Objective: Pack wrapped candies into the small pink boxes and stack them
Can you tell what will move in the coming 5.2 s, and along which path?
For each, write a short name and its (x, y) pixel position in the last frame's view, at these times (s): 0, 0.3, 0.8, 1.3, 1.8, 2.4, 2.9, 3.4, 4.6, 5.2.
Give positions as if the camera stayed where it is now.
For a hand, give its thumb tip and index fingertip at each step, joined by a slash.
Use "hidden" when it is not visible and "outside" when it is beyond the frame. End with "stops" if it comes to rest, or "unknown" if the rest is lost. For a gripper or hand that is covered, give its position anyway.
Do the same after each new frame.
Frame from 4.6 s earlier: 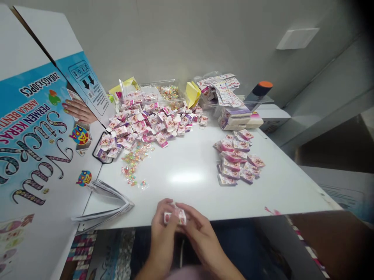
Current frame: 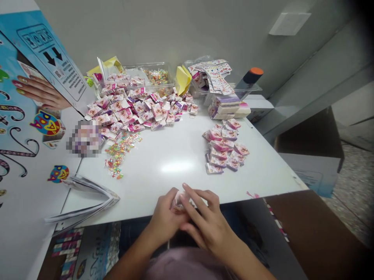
small pink box: (177, 205) (183, 209) (182, 200) (188, 206) (185, 204) (182, 214) (179, 213) (234, 175) (223, 173) (223, 173)
nail sticker sheet: hidden hidden hidden hidden hidden hidden hidden hidden (169, 220) (174, 209)
left hand: (193, 210)/(186, 208) (193, 212)/(186, 215) (191, 208)/(192, 202) (186, 197)/(197, 201) (184, 196)/(183, 196) (171, 187)/(186, 195) (170, 184)/(185, 194) (170, 200)/(174, 205) (162, 198)/(171, 203) (173, 199)/(172, 209)
right hand: (185, 221)/(181, 197) (189, 212)/(181, 214) (192, 205)/(182, 201) (190, 210)/(194, 198) (186, 212)/(181, 204) (183, 206)/(184, 211) (187, 212)/(176, 202) (238, 181)/(238, 175) (180, 225)/(163, 218) (176, 207)/(170, 206)

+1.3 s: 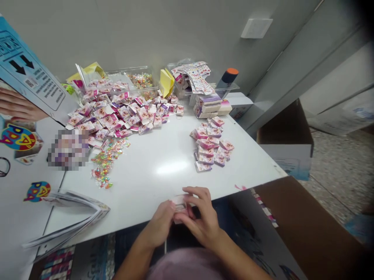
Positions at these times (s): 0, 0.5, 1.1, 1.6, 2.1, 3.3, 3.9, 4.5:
small pink box: (179, 208) (175, 207) (173, 217) (171, 217) (221, 171) (211, 170) stops
nail sticker sheet: hidden hidden hidden hidden hidden (159, 227) (164, 214) (164, 177)
left hand: (175, 200)/(187, 202) (174, 198)/(173, 199) (161, 191)/(177, 198) (159, 188)/(176, 196) (160, 205)/(166, 209) (152, 204)/(161, 208) (161, 204)/(162, 214) (141, 194)/(144, 200)
right hand: (180, 212)/(183, 200) (177, 215)/(171, 208) (173, 209)/(175, 214) (177, 215)/(166, 206) (224, 177)/(225, 171) (169, 230)/(151, 226) (166, 211)/(161, 211) (168, 182)/(157, 177)

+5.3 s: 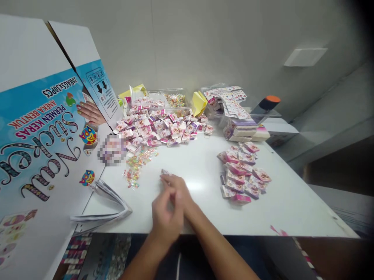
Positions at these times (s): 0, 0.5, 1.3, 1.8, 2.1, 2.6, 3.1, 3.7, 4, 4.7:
nail sticker sheet: (165, 174) (207, 197) (218, 199) (210, 216) (217, 219) (213, 221) hidden hidden hidden hidden
small pink box: hidden hidden (194, 188) (197, 227) (206, 241) (203, 235) (199, 225) (196, 224) (191, 225) (261, 181)
left hand: (178, 194)/(181, 201) (175, 148)/(174, 141) (193, 195)/(193, 188) (211, 240)/(208, 227) (218, 254)/(217, 239) (219, 243)/(215, 233) (203, 219)/(209, 226) (182, 196)/(202, 206) (181, 191)/(202, 207) (174, 201)/(183, 207)
right hand: (162, 181)/(157, 182) (208, 198)/(204, 196) (220, 194)/(218, 190) (215, 216)/(210, 213) (214, 221)/(212, 206) (218, 236)/(209, 229) (208, 235)/(204, 216) (201, 215)/(196, 207) (200, 227)/(194, 221) (261, 178)/(266, 171)

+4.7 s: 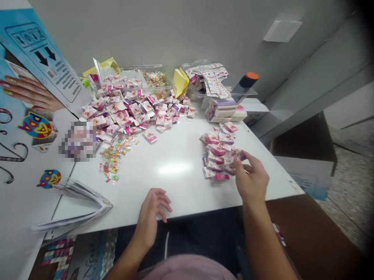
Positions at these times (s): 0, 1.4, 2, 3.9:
small pink box: (237, 159) (226, 191) stops
nail sticker sheet: hidden (120, 210) (157, 213) hidden
small pink box: (150, 137) (150, 137) (150, 137) (151, 161)
left hand: (154, 192)/(164, 195) (117, 223)/(102, 208) (152, 194)/(153, 202) (158, 175)/(158, 146)
right hand: (237, 157)/(241, 150) (140, 207)/(133, 207) (164, 223)/(163, 200) unknown

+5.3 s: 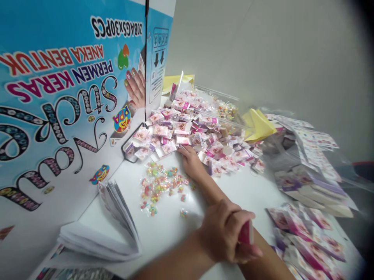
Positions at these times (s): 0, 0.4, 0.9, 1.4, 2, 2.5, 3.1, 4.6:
nail sticker sheet: hidden hidden hidden hidden (248, 194) (233, 188) (252, 199) hidden
small pink box: (246, 233) (244, 229) (246, 233) (217, 199) (230, 196) (226, 188) (242, 209) (250, 208)
left hand: (266, 269)/(255, 214) (262, 261)/(252, 211) (268, 268)/(255, 213) (226, 199)/(222, 190) (246, 201)/(234, 199) (237, 196)/(221, 188) (252, 219)/(241, 209) (248, 202)/(241, 209)
right hand: (183, 155)/(175, 151) (184, 156)/(174, 153) (195, 173)/(186, 169) unknown

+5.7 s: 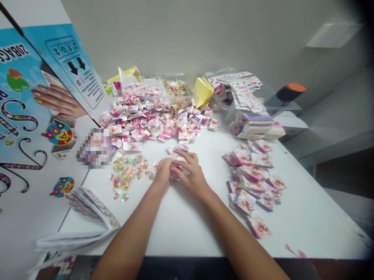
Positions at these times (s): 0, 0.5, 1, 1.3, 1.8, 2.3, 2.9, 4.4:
small pink box: (245, 201) (245, 201) (245, 201) (245, 201) (245, 201) (235, 187) hidden hidden
small pink box: (175, 170) (177, 171) (176, 172) (182, 173) (282, 183) hidden hidden hidden
bunch of small pink boxes: (253, 175) (253, 175) (253, 175) (253, 175) (253, 175) (258, 168) (258, 157) (263, 178)
left hand: (175, 162)/(175, 166) (167, 151)/(181, 158) (175, 160)/(175, 161) (179, 159)/(182, 158) (181, 156)/(187, 161) (187, 160)/(191, 164) (192, 164)/(194, 166) (267, 279)/outside
right hand: (174, 167)/(170, 165) (179, 161)/(177, 162) (173, 171)/(172, 170) (184, 168)/(179, 165) (281, 182)/(281, 174) (228, 191)/(247, 172) (243, 184)/(253, 159) (158, 191)/(161, 168)

